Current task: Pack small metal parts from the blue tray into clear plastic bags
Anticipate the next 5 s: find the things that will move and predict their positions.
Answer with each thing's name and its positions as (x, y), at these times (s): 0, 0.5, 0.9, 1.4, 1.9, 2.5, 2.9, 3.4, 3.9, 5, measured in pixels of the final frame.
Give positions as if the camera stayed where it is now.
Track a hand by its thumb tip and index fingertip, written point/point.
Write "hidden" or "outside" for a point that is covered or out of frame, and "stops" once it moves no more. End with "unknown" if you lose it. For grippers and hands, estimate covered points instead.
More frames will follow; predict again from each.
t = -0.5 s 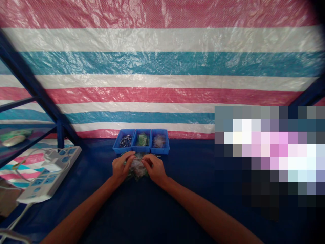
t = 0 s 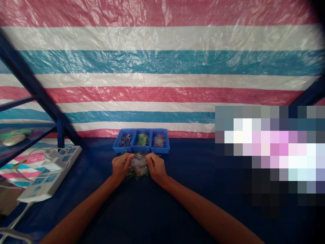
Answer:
left hand: (133, 155)/(134, 160) (136, 158)/(139, 157) (134, 156)/(136, 158) (132, 156)/(135, 159) (132, 154)/(134, 159) (136, 159)/(138, 155) (136, 158)/(138, 157) (136, 157)/(137, 155) stops
right hand: (148, 158)/(146, 163) (149, 157)/(145, 162) (144, 161)/(143, 161) (146, 159)/(144, 162) (148, 158)/(146, 163) (148, 157)/(145, 161) (148, 158)/(144, 159) (148, 159)/(143, 156) (146, 159)/(143, 159) (147, 158)/(144, 161)

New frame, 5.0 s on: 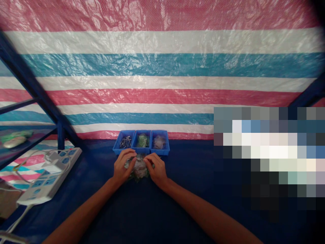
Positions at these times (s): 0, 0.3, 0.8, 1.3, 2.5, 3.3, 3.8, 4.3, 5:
right hand: (146, 160)/(144, 163) (147, 159)/(145, 163) (146, 159)/(144, 162) (145, 161)/(143, 162) (147, 159)/(145, 164) (145, 161)/(143, 162) (148, 158)/(145, 163) (146, 161)/(144, 162) (148, 159)/(145, 154)

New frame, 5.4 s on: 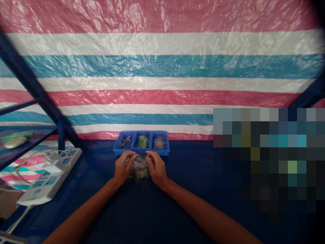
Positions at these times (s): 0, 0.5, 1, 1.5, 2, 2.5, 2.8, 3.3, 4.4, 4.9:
left hand: (135, 157)/(135, 155) (136, 159)/(137, 157) (135, 158)/(137, 155) (135, 159)/(138, 155) (137, 160)/(138, 157) (137, 159)/(138, 160) (137, 160)/(137, 162) (136, 160)/(138, 159) stops
right hand: (149, 160)/(146, 154) (150, 159)/(147, 154) (148, 160)/(144, 159) (144, 163)/(141, 161) (148, 159)/(146, 160) (147, 160)/(145, 158) (146, 161)/(144, 159) stops

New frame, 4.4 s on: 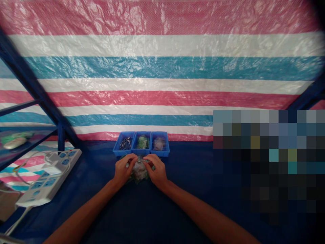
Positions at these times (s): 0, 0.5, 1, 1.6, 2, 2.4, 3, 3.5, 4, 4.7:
right hand: (147, 163)/(143, 160) (148, 162)/(143, 161) (149, 160)/(145, 157) (148, 160)/(145, 157) (146, 162)/(143, 161) (145, 162)/(143, 163) (150, 158)/(148, 165) (147, 160)/(144, 164) (149, 159)/(144, 163) (145, 162)/(142, 161)

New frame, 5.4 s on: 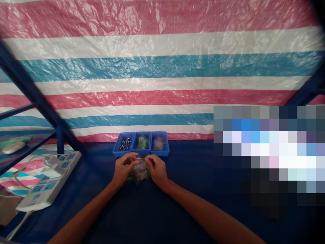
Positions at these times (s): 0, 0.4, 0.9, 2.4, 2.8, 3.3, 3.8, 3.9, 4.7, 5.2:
small clear plastic bag: (141, 163) (140, 163) (138, 163) (139, 164) (141, 163) (123, 159) (124, 158) hidden hidden hidden
left hand: (138, 162)/(137, 156) (135, 158)/(135, 158) (132, 155)/(133, 155) (136, 160)/(137, 158) (137, 160)/(138, 161) (118, 146)/(120, 151) (123, 147)/(124, 149) (127, 151)/(128, 152) (138, 163)/(139, 163) (138, 163)/(139, 163)
right hand: (147, 160)/(145, 162) (148, 160)/(144, 160) (149, 160)/(144, 159) (144, 163)/(141, 164) (148, 159)/(146, 162) (149, 159)/(144, 161) (147, 160)/(144, 163) (145, 163)/(143, 163) (142, 166)/(142, 163) (149, 161)/(143, 161)

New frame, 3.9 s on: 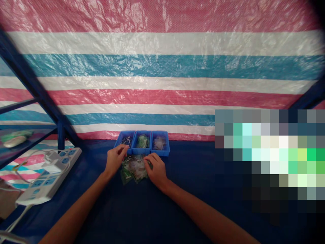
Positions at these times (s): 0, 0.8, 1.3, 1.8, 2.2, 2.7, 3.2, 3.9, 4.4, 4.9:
small clear plastic bag: (139, 167) (139, 167) (142, 165) (142, 160) (142, 161) (141, 162) stops
left hand: (128, 149)/(129, 151) (138, 162)/(140, 162) (138, 162)/(140, 162) (142, 163)/(143, 153) (139, 159)/(140, 161) (139, 159)/(140, 160) (139, 160)/(140, 159) (140, 161)/(141, 157) (138, 162)/(143, 157) (139, 162)/(142, 159)
right hand: (145, 161)/(143, 161) (142, 165)/(143, 162) (149, 160)/(144, 160) (151, 157)/(146, 158) (145, 159)/(145, 156) (145, 160)/(143, 162) (145, 161)/(144, 162) (149, 162)/(148, 167) (148, 158)/(146, 157) (147, 161)/(144, 159)

